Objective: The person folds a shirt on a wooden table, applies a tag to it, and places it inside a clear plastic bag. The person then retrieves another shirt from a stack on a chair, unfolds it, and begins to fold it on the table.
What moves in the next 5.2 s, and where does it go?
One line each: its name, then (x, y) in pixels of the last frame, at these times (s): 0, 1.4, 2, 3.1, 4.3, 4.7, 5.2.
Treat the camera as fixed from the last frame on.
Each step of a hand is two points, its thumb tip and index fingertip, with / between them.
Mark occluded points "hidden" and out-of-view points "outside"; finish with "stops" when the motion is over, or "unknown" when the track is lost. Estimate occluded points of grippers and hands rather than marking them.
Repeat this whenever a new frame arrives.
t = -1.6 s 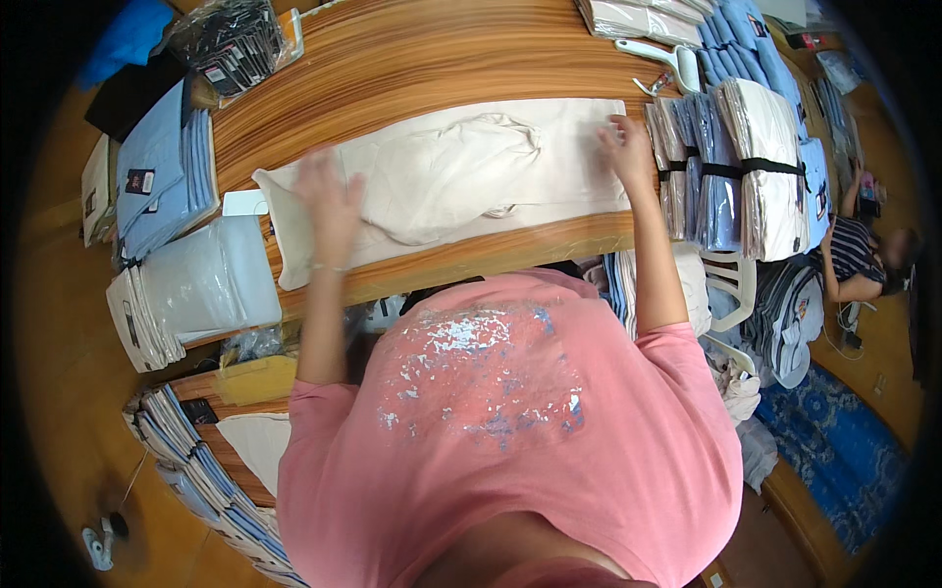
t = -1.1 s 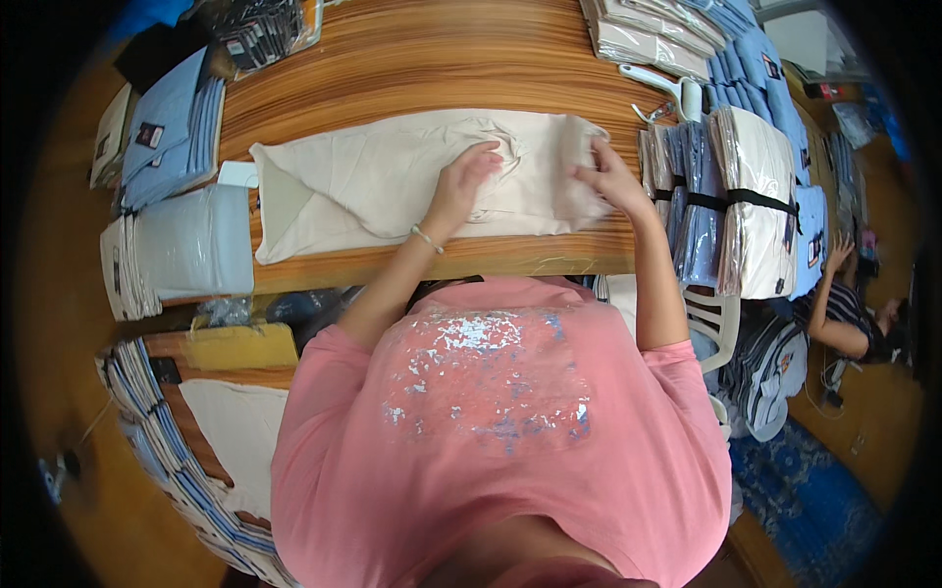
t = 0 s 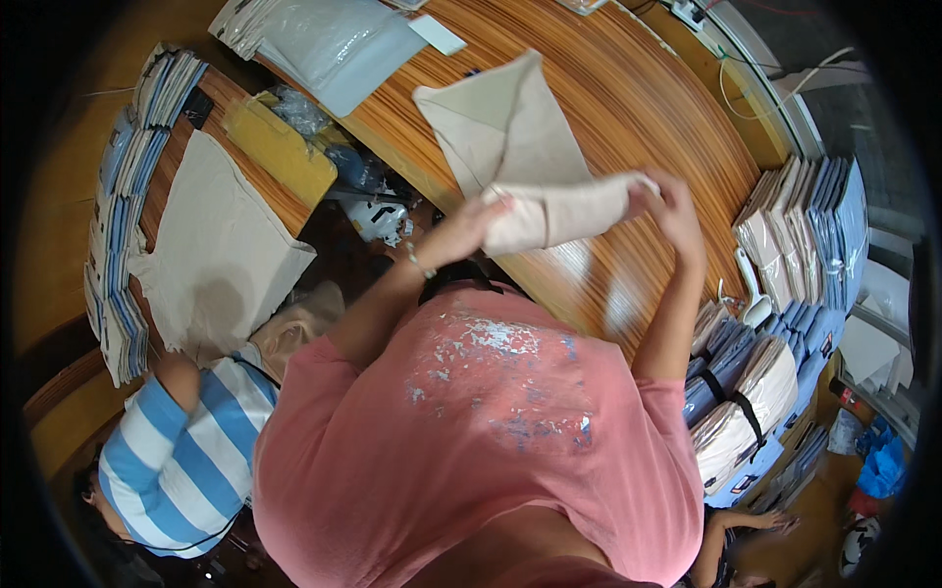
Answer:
cream buttoned shirt with tag: (530, 176) (522, 175) (520, 161) (558, 224) stops
small thread snips: (732, 301) (732, 301) (732, 301) (732, 301) (732, 301) (732, 301) (696, 256)
left hand: (511, 200)/(522, 202) (443, 97)/(446, 98) (466, 93)/(446, 89) (468, 226)/(491, 221) (510, 245)/(516, 243) (508, 252)/(511, 247) (506, 258)/(513, 249)
right hand: (631, 185)/(626, 179) (557, 91)/(557, 89) (559, 85)/(565, 80) (569, 325)/(572, 311) (698, 272)/(712, 274) (691, 254)/(720, 265) (681, 252)/(697, 261)

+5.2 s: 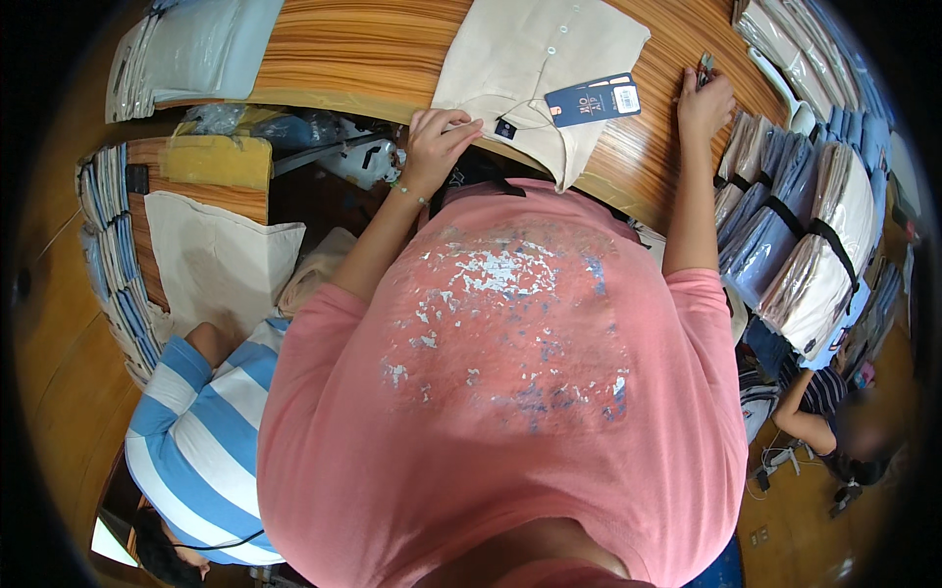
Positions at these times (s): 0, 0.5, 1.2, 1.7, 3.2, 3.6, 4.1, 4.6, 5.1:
cream buttoned shirt with tag: (539, 81) (528, 83) (521, 72) (522, 67) (529, 35) outside stops
small thread snips: (705, 68) (608, 84) (481, 141) hidden (728, 76) stops
left hand: (478, 137)/(480, 124) (473, 128)/(469, 125) (467, 141)/(464, 138) (468, 142)/(463, 141) (561, 98)/(547, 32) (276, 32)/(272, 19) (240, 42)/(216, 31) (236, 41)/(210, 29) (229, 38)/(225, 26)
right hand: (686, 68)/(709, 75) (601, 91)/(616, 75) (495, 158)/(500, 137) (490, 158)/(496, 132) (643, 61)/(657, 48) (676, 55)/(710, 55) outside (245, 21)/(243, 18) (256, 14)/(247, 16)

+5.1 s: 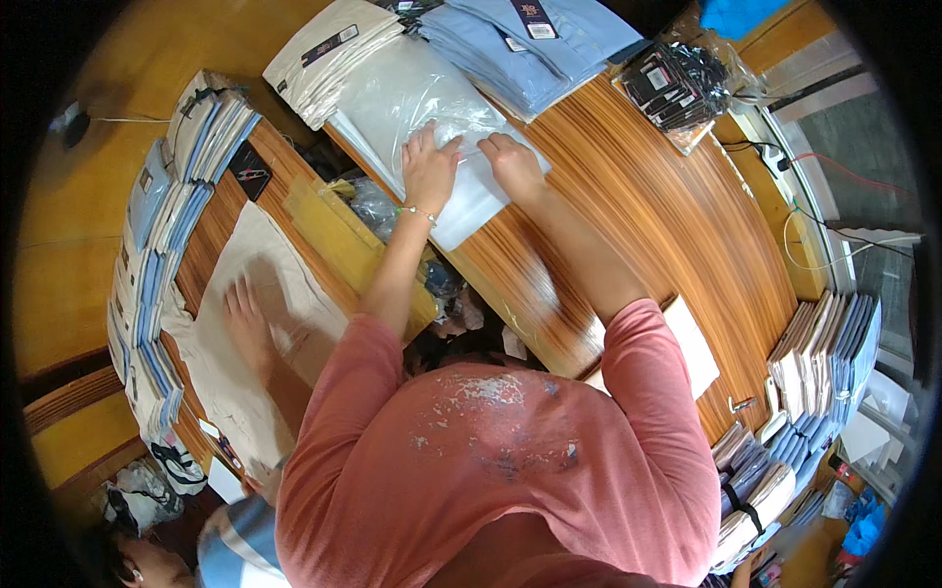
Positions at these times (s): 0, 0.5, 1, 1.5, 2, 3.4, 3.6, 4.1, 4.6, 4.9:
clear plastic bag: (434, 132) (434, 130) (462, 146) (521, 174) (698, 214) (749, 383) (754, 343) (755, 293) (729, 311) (727, 290)
left hand: (458, 155)/(461, 136) (452, 155)/(453, 136) (466, 151)/(459, 131) (478, 156)/(467, 131) (491, 160)/(483, 134) (742, 336)/(759, 315) (743, 292)/(746, 279) (702, 246)/(711, 247) (681, 283)/(677, 277) (673, 290)/(671, 279)
right hand: (495, 158)/(486, 150) (514, 178)/(509, 174) (556, 230)/(549, 212) (598, 236)/(600, 233) (764, 309)/(758, 306) (781, 405)/(780, 383) (801, 382)/(803, 369) (726, 338)/(728, 333) (716, 367)/(717, 359) (705, 352)/(705, 349)

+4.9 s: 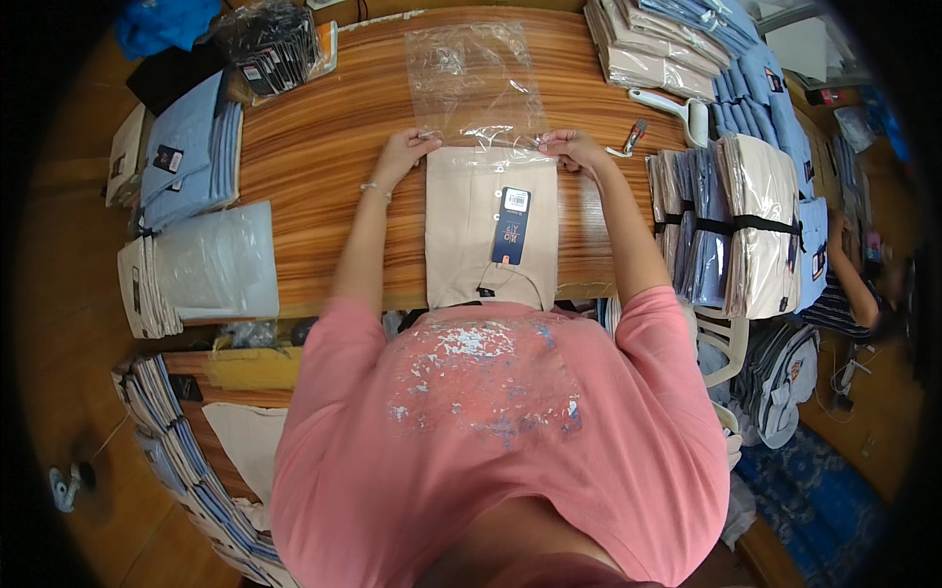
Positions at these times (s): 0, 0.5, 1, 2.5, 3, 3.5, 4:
cream buttoned shirt with tag: (492, 228) (492, 228) (492, 228) (476, 134) (473, 134) (469, 132) (469, 150)
clear plastic bag: (475, 88) (499, 111) (485, 208) (474, 142) (476, 146) (473, 143) (472, 163)
left hand: (441, 144)/(436, 138) (443, 180)/(441, 159) (437, 294)/(438, 285) (471, 177)/(482, 171) (481, 232)/(489, 215) (488, 215)/(491, 195) (468, 256)/(474, 224)
right hand: (540, 145)/(541, 142) (553, 185)/(562, 188) (543, 284)/(545, 285) (529, 164)/(537, 140) (508, 195)/(490, 177) (492, 170)/(471, 144) (480, 226)/(473, 205)

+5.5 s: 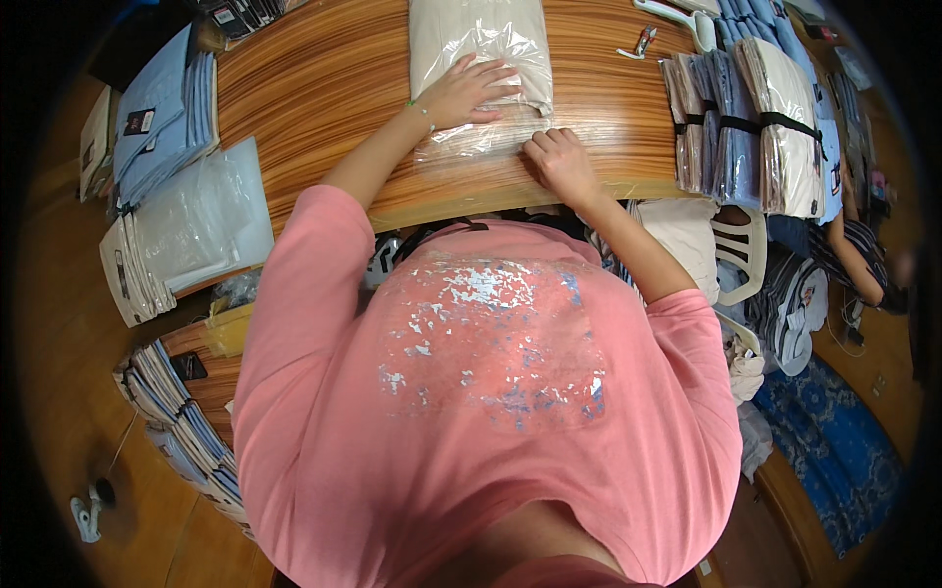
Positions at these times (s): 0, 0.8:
left hand: (502, 116)/(522, 87) (418, 136)/(427, 121)
right hand: (536, 159)/(534, 155) (573, 120)/(558, 105)

